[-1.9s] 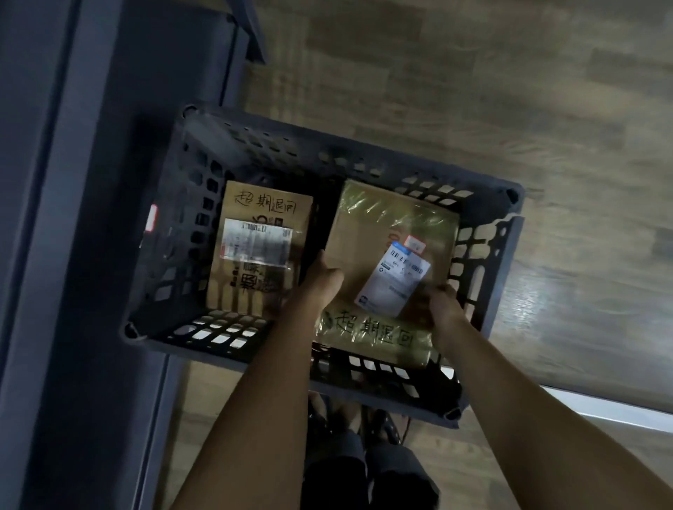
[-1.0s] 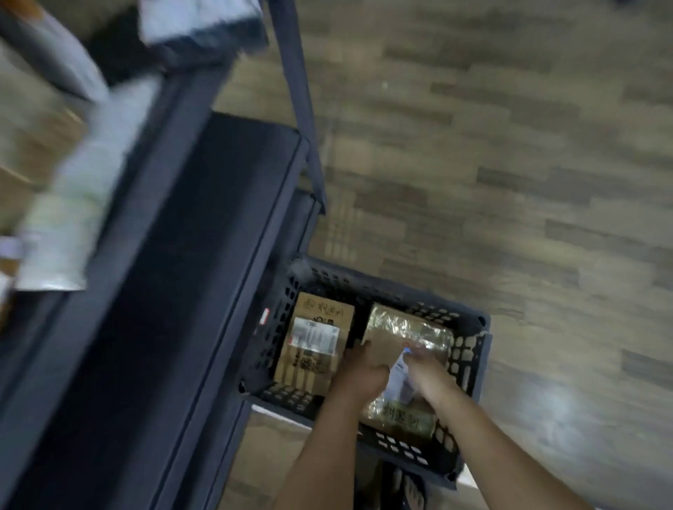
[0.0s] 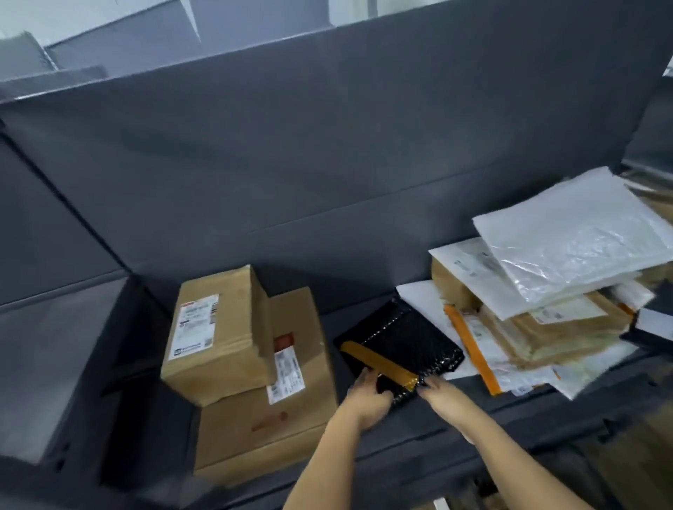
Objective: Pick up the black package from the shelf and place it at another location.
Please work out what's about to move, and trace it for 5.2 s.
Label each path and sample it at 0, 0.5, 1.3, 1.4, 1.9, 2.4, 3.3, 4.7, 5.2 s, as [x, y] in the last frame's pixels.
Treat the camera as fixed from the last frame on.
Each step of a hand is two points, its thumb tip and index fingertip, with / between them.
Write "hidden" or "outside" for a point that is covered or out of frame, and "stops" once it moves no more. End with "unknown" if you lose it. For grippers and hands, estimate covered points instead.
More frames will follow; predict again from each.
black bubble mailer: [400, 349] [398, 343] [394, 320] [381, 299] [381, 260] [355, 257] [345, 251] [246, 316] [261, 309]
left hand: [390, 391]/[375, 361] [367, 372]/[368, 353] [350, 336]/[341, 325] [343, 330]/[334, 321] [331, 294]/[325, 286] [322, 318]/[329, 306] [299, 312]/[294, 295] [176, 353]/[172, 345] [183, 326]/[168, 336]
right hand: [417, 387]/[419, 382] [362, 391]/[379, 366] [395, 339]/[398, 336] [407, 313]/[411, 320] [431, 305]/[416, 297] [394, 255]/[387, 234] [375, 274]/[373, 252] [261, 319]/[269, 307] [286, 296]/[304, 292]

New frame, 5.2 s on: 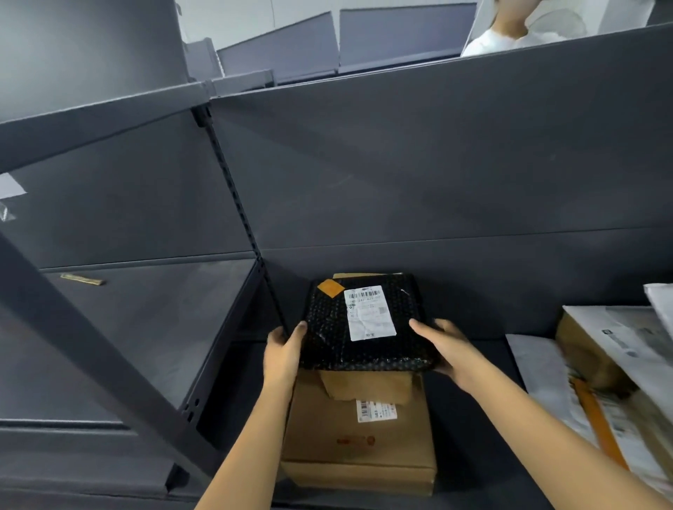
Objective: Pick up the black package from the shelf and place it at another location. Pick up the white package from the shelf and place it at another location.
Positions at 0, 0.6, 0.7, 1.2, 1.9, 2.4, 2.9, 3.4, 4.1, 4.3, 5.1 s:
black bubble mailer: [365, 322] [347, 322] stops
puffy white padded mailer: [663, 305] [663, 305] [663, 305] [663, 305] outside outside [588, 282] [567, 319] [509, 251] [504, 263] [407, 299]
left hand: [302, 323]/[283, 326] [590, 301]/[550, 276] [645, 328]/[597, 297] outside/[658, 334] [579, 335]/[560, 321] [555, 274]/[570, 310] [538, 281]/[538, 259] [464, 231]/[437, 213] [466, 272]/[460, 263] [436, 281]/[437, 275] [366, 264]/[346, 263]
right hand: [406, 322]/[420, 320] outside outside outside outside outside outside/[641, 295] [648, 326]/[619, 290] [543, 277]/[528, 263] [530, 279]/[525, 261] [453, 281]/[452, 273]

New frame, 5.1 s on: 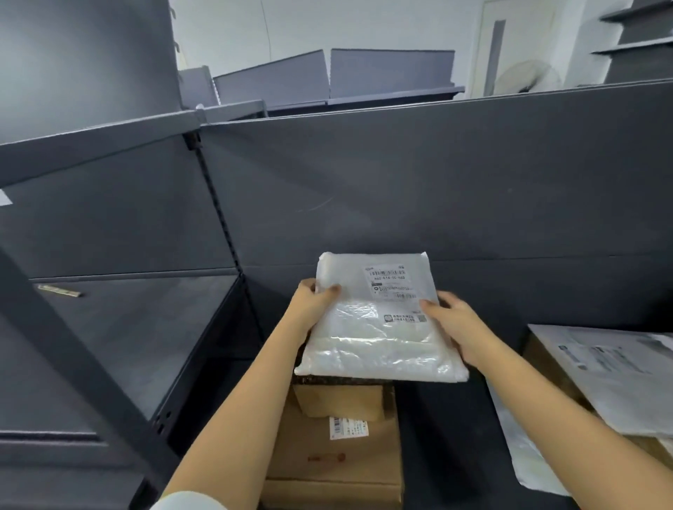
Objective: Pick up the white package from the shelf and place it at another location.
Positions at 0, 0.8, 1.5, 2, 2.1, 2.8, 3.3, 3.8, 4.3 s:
puffy white padded mailer: [379, 318] [338, 328] [321, 325] stops
large flat white bubble envelope: [610, 373] [610, 373] [610, 373] [610, 373] [660, 381] [638, 371] [570, 326] [546, 259] [524, 279]
left hand: [339, 282]/[322, 281] [315, 313]/[301, 290] [540, 329]/[527, 292] [588, 363]/[575, 328] [577, 362]/[568, 327] [539, 349]/[511, 328] [457, 263]/[492, 279] [453, 304]/[461, 286] [444, 303]/[444, 297]
right hand: [418, 300]/[418, 293] [360, 310]/[369, 289] [636, 366]/outside outside [666, 404]/outside [622, 407]/[657, 396] [583, 427]/[643, 370] [622, 333]/[640, 300] [593, 337]/[597, 307]

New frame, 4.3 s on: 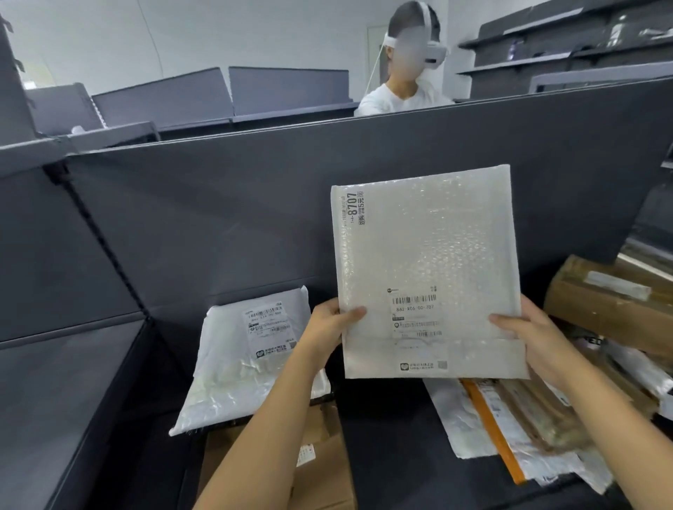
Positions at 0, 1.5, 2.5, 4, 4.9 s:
large flat white bubble envelope: [429, 273] [420, 374] [413, 402] [389, 427] [418, 405]
small white bubble envelope with yellow-marked label: [461, 419] [461, 419] hidden [451, 365] [446, 336]
left hand: [365, 309]/[365, 303] [394, 395]/[363, 383] [397, 416]/[356, 403] [373, 461]/[338, 450] [422, 374]/[418, 358]
right hand: [486, 315]/[486, 288] [455, 363]/[454, 339] [455, 397]/[455, 374] [474, 417]/[468, 394] [477, 364]/[498, 362]

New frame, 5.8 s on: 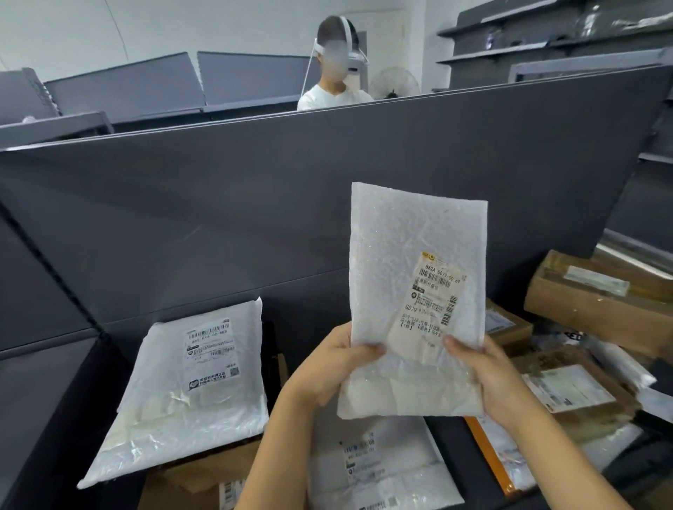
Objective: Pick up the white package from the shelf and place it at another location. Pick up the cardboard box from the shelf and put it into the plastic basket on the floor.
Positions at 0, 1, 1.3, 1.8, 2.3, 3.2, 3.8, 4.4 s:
small white bubble envelope with yellow-marked label: [416, 300] [355, 431] [343, 440] stops
worn taped cardboard box with large label: [568, 394] [568, 394] [568, 394] [568, 394] [559, 403] [434, 346] [423, 406] [444, 397]
left hand: [384, 348]/[395, 334] [383, 484]/[332, 437] outside/[373, 454] outside/[365, 490] [395, 447]/[394, 457] [400, 368]/[381, 340] [349, 354]/[377, 398] [376, 383]/[375, 357]
right hand: [443, 343]/[434, 324] [377, 442]/[386, 400] [365, 450]/[377, 410] [486, 428]/[485, 435] [546, 392]/[529, 413] [413, 418]/[445, 375] [465, 344]/[438, 374] [510, 372]/[531, 322]

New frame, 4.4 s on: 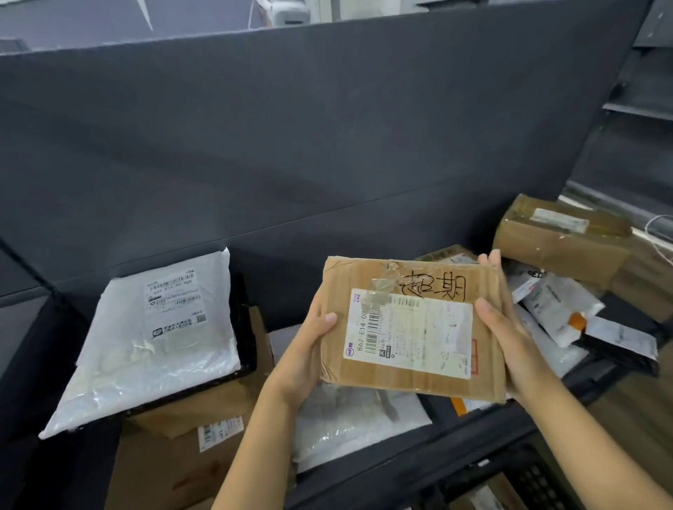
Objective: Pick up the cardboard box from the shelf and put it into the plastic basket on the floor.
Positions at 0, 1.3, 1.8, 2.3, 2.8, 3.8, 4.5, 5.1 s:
worn taped cardboard box with large label: [412, 329] outside outside outside outside outside hidden hidden
small cardboard box with handwriting above label: [450, 257] [450, 257] [450, 257] [450, 257] [450, 257] [450, 257] [450, 257] [449, 270]
left hand: [345, 315]/[346, 297] outside outside outside outside [563, 424]/[541, 404] [433, 294]/[423, 298] [426, 291]/[418, 290]
right hand: [474, 297]/[496, 249] outside outside outside outside [615, 437]/[608, 433] [501, 280]/[517, 287] [473, 275]/[479, 271]

